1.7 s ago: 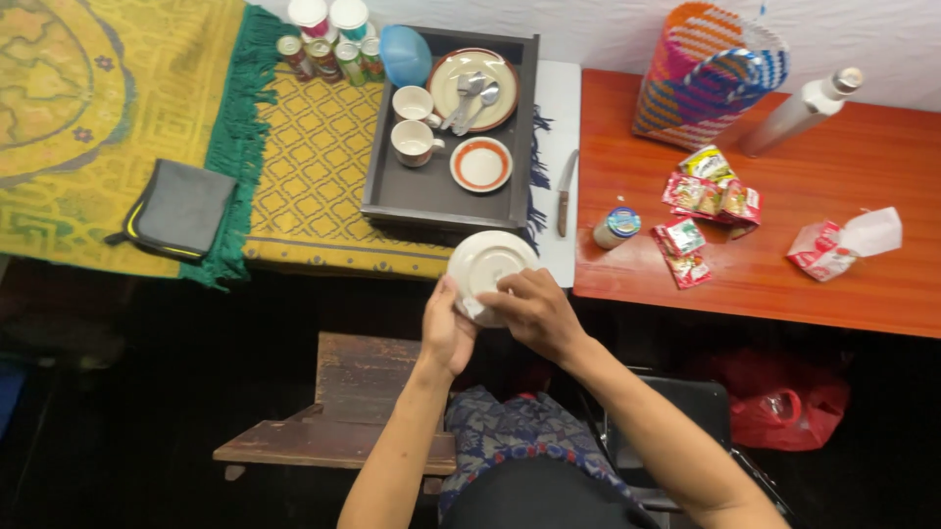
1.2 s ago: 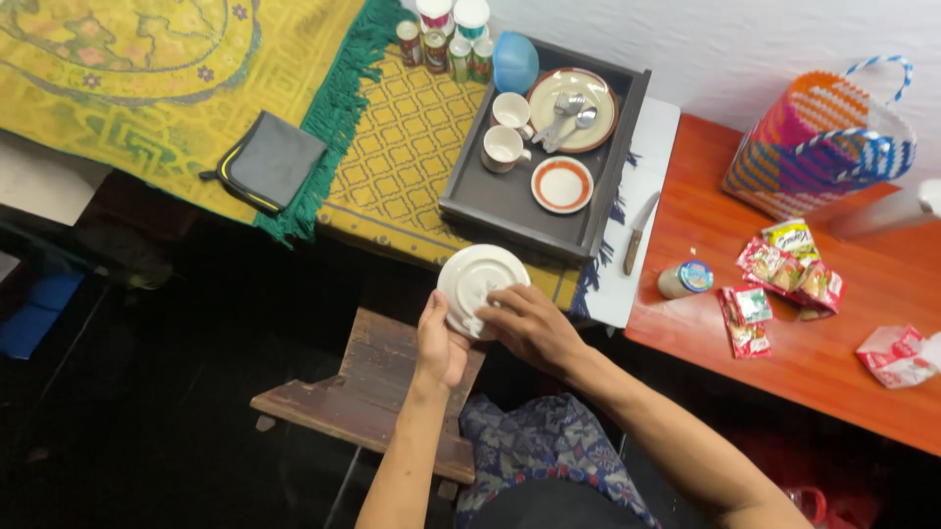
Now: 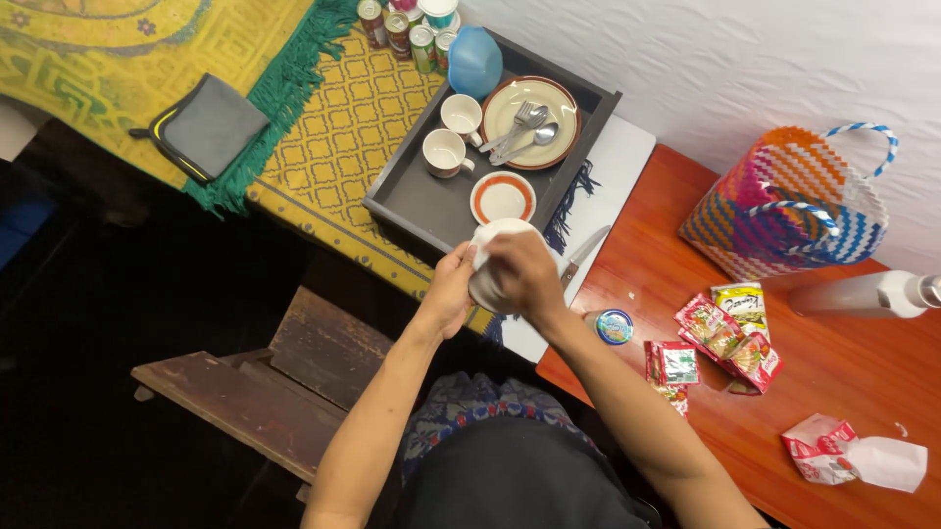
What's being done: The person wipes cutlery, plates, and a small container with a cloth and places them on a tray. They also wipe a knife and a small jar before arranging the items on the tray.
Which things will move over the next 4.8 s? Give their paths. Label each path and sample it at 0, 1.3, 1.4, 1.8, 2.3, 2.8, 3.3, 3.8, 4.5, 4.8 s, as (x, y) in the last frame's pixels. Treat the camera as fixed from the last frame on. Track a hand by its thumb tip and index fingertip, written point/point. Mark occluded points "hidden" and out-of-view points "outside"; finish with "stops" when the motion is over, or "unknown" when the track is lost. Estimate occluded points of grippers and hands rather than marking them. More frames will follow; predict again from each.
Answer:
white saucer with orange ring: (504, 263) (471, 244) (476, 245) (501, 233) (492, 206) (498, 195) (496, 191) (497, 179) stops
knife with wooden handle: (581, 257) (581, 257) (581, 257) (581, 257) (581, 257) (581, 257) (581, 257) (581, 257) (581, 248) (565, 277)
crumpled white tissue: (482, 257) (507, 252) (508, 252) hidden hidden hidden hidden (550, 275) (513, 280) (513, 280)
left hand: (472, 245)/(495, 247) (442, 248)/(456, 234) (448, 245)/(460, 233) (481, 260)/(496, 251) (471, 233)/(483, 226) (484, 219)/(496, 217) (481, 219)/(493, 221) (480, 239)/(486, 230) (426, 339)/(431, 333) (267, 424)/(275, 409)
right hand: (496, 260)/(492, 246) (508, 261)/(505, 248) (511, 257)/(509, 245) (536, 236)/(526, 245) (523, 207)/(530, 207) (522, 191)/(531, 181) (529, 181)/(529, 180) (548, 283)/(554, 269) (557, 282)/(579, 258) (550, 278)/(557, 273)

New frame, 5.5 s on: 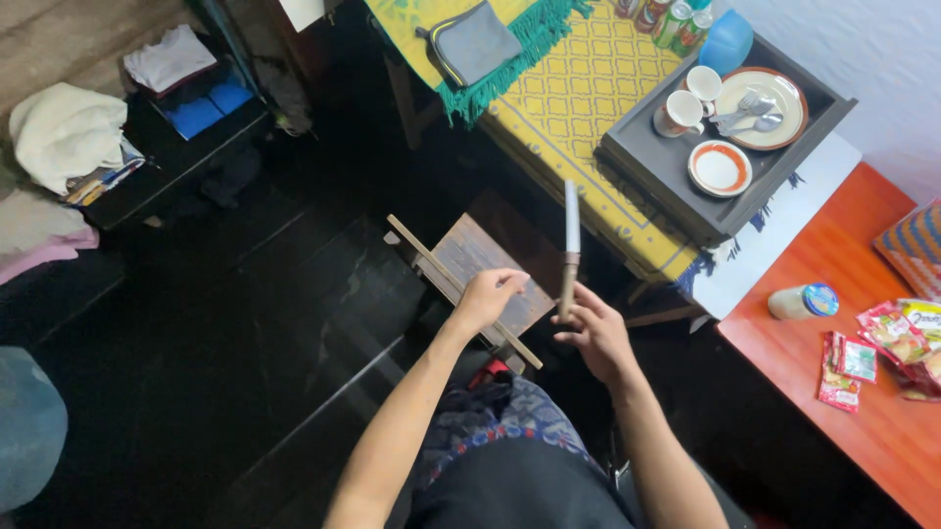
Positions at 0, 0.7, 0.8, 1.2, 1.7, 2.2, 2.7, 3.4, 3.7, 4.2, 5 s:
knife with wooden handle: (570, 250) (524, 108) (518, 88) (483, 49) (486, 61) (458, 78) (431, 61) (563, 146) (605, 169) (653, 198) (610, 189)
folded grey and yellow cloth: (473, 44) (473, 44) (473, 44) (473, 44) (462, 41) (510, 92) (460, 74) (541, 225) (565, 214) (555, 195) (573, 228)
left hand: (522, 278)/(525, 278) (513, 166)/(514, 170) (488, 147)/(486, 148) (438, 75)/(427, 64) (455, 53)/(442, 51) (467, 101)/(496, 93) (453, 105)/(478, 102) (523, 200)/(541, 213) (544, 196)/(567, 206) (532, 181)/(552, 186) (555, 211)/(575, 222)
right hand: (574, 308)/(569, 284) (507, 188)/(507, 177) (506, 171)/(502, 164) (487, 153)/(475, 157) (480, 167)/(467, 171) (488, 153)/(478, 158) (460, 165)/(443, 164) (562, 233)/(578, 218) (592, 258)/(606, 240) (625, 277)/(640, 261) (601, 259)/(581, 264)

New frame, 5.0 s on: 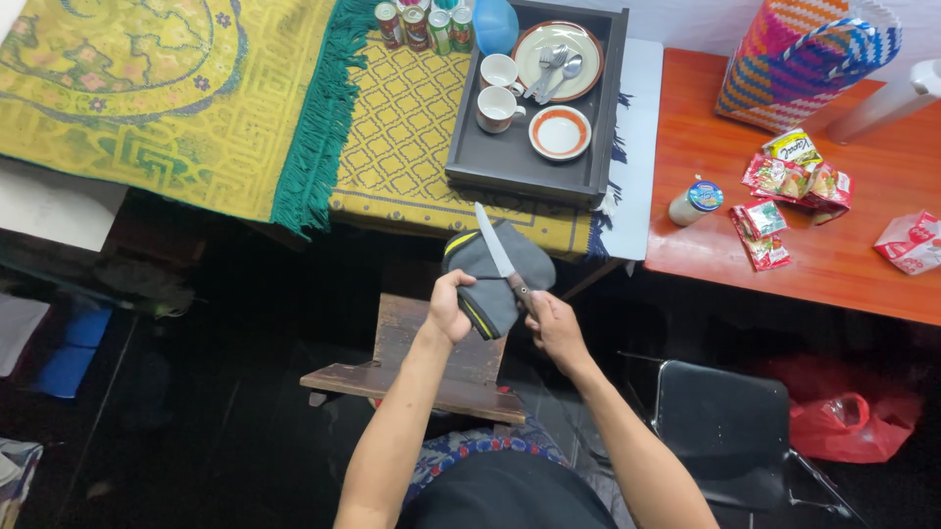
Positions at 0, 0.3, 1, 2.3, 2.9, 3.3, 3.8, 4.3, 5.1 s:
knife with wooden handle: (504, 262) (519, 264) (498, 278) (556, 222) (530, 268) (527, 268) (519, 240) (516, 149) (504, 182)
folded grey and yellow cloth: (496, 276) (457, 268) (474, 260) (473, 285) (455, 263) (421, 172) (398, 189) stops
left hand: (469, 275)/(493, 267) (438, 271)/(460, 256) (442, 260)/(461, 252) (442, 283)/(451, 274) (429, 259)/(448, 250) (385, 175)/(384, 167) (373, 230)/(368, 224) (410, 240)/(415, 242) (445, 243)/(447, 240)
right hand: (538, 293)/(524, 307) (552, 299)/(536, 315) (537, 304)/(526, 321) (563, 269)/(561, 265) (556, 297)/(559, 290) (530, 306)/(539, 298) (539, 266)/(544, 251) (544, 156)/(547, 147) (534, 184)/(531, 177)

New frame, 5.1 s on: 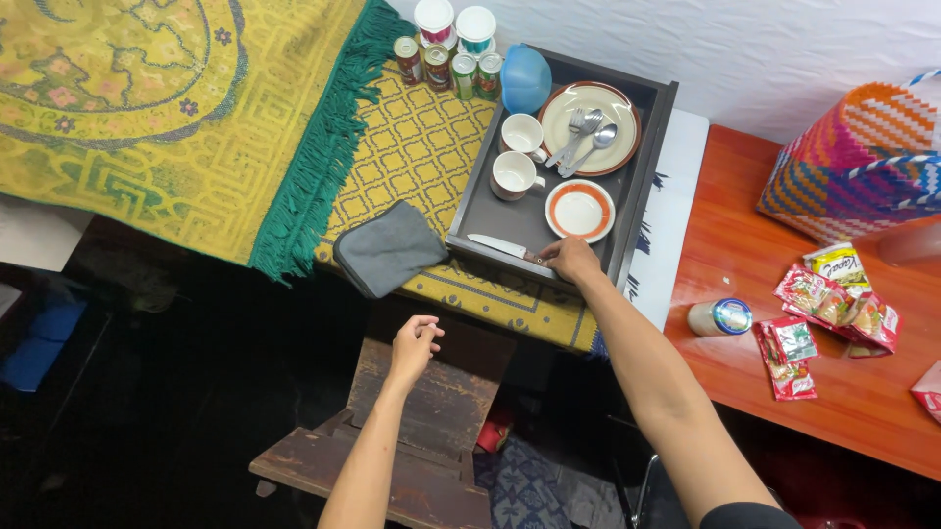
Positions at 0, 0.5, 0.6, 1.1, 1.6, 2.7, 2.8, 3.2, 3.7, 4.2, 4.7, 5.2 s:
folded grey and yellow cloth: (390, 248) (390, 248) (390, 248) (390, 248) (384, 241) (369, 419) (383, 435) (397, 453) (374, 461) (344, 471) outside outside
left hand: (433, 325)/(437, 320) (465, 295)/(459, 281) (476, 288)/(470, 267) (444, 281)/(436, 262) (371, 257)/(371, 261) (307, 374)/(303, 326) (336, 445)/(359, 399) (362, 394)/(385, 389) (332, 420)/(354, 375) (317, 420)/(344, 407) (421, 510)/(433, 469) outside
right hand: (544, 266)/(542, 255) (535, 264)/(547, 259) (534, 263)/(548, 258) (552, 251)/(554, 238) (473, 387)/(477, 371) (385, 429)/(375, 402) (396, 435)/(384, 409) (428, 485)/(431, 451) (413, 483)/(422, 461) (408, 487)/(398, 461) outside/(478, 515) outside

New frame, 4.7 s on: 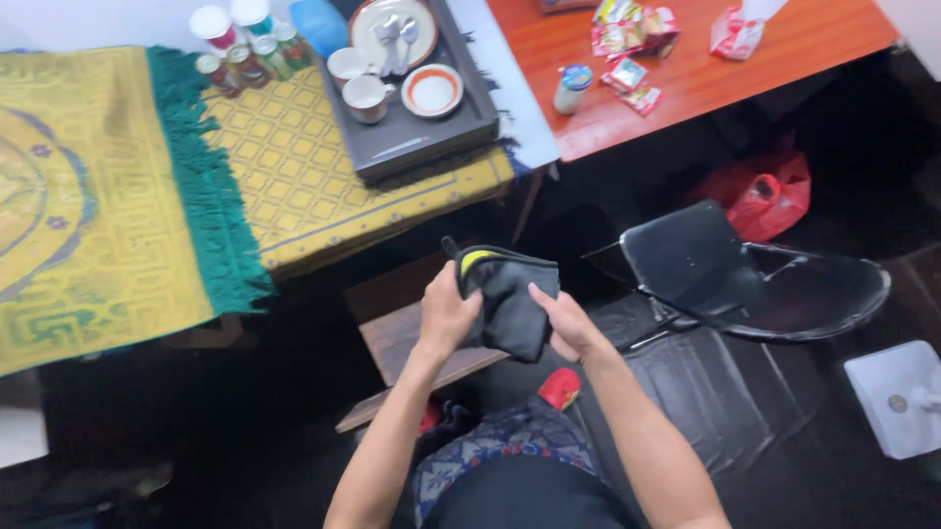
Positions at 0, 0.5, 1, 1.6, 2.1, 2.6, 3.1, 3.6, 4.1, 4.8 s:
folded grey and yellow cloth: (507, 301) (698, 257) (692, 158) (697, 111) (678, 43) (711, 63) (681, 92) (621, 131) (510, 218) (501, 271)
small jar with blue lid: (572, 88) (572, 88) (572, 88) (576, 81) (648, 69) (655, 57) (644, 79) (587, 137) (479, 247) (445, 266)
left hand: (479, 288)/(465, 263) (680, 289)/(704, 272) (591, 155)/(580, 138) (586, 100)/(563, 79) (637, 61)/(636, 75) (645, 51)/(633, 64) (641, 71)/(624, 89) (581, 128)/(563, 136) (470, 236)/(463, 234) (438, 264)/(437, 250)
right hand: (534, 282)/(517, 283) (698, 263)/(671, 257) (691, 157)/(679, 159) (697, 114)/(686, 117) (670, 68)/(671, 60) (705, 78)/(704, 51) (676, 107)/(669, 72) (612, 135)/(599, 104) (502, 228)/(489, 208) (499, 283)/(488, 279)

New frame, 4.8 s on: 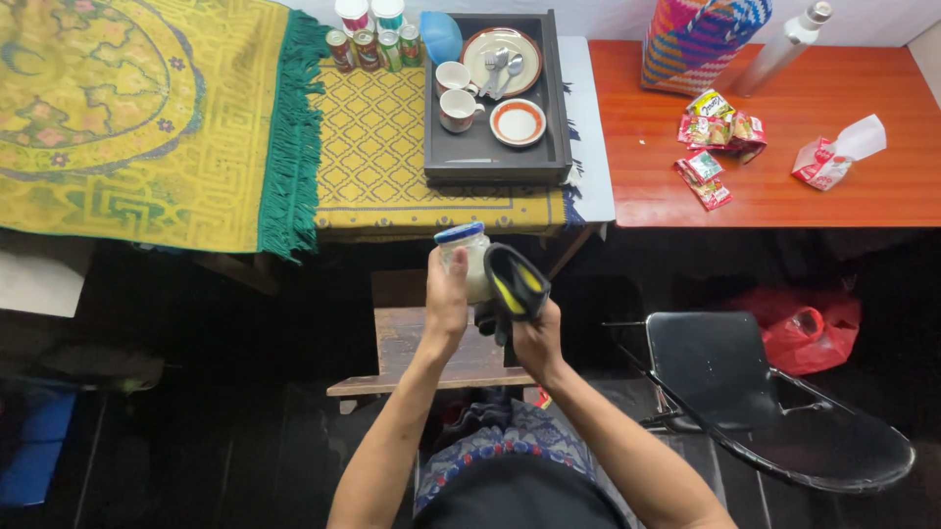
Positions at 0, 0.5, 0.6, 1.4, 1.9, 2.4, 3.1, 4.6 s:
folded grey and yellow cloth: (515, 287) (514, 287) (519, 280) (535, 242) (538, 240) (543, 236) (578, 178) (557, 240)
small jar with blue lid: (466, 262) (468, 251) (472, 250) (488, 207) (498, 212) (504, 203) (562, 217) (524, 227)
left hand: (460, 257)/(468, 249) (462, 243)/(450, 233) (463, 241)/(457, 234) (461, 210)/(478, 197) (472, 213)/(474, 208) (491, 199)/(477, 194) (570, 214)/(533, 198) (530, 224)/(509, 221)
right hand: (511, 299)/(502, 292) (518, 296)/(510, 278) (525, 287)/(521, 262) (536, 246)/(534, 212) (538, 251)/(538, 218) (541, 237)/(541, 221) (575, 201)/(569, 178) (558, 257)/(556, 222)

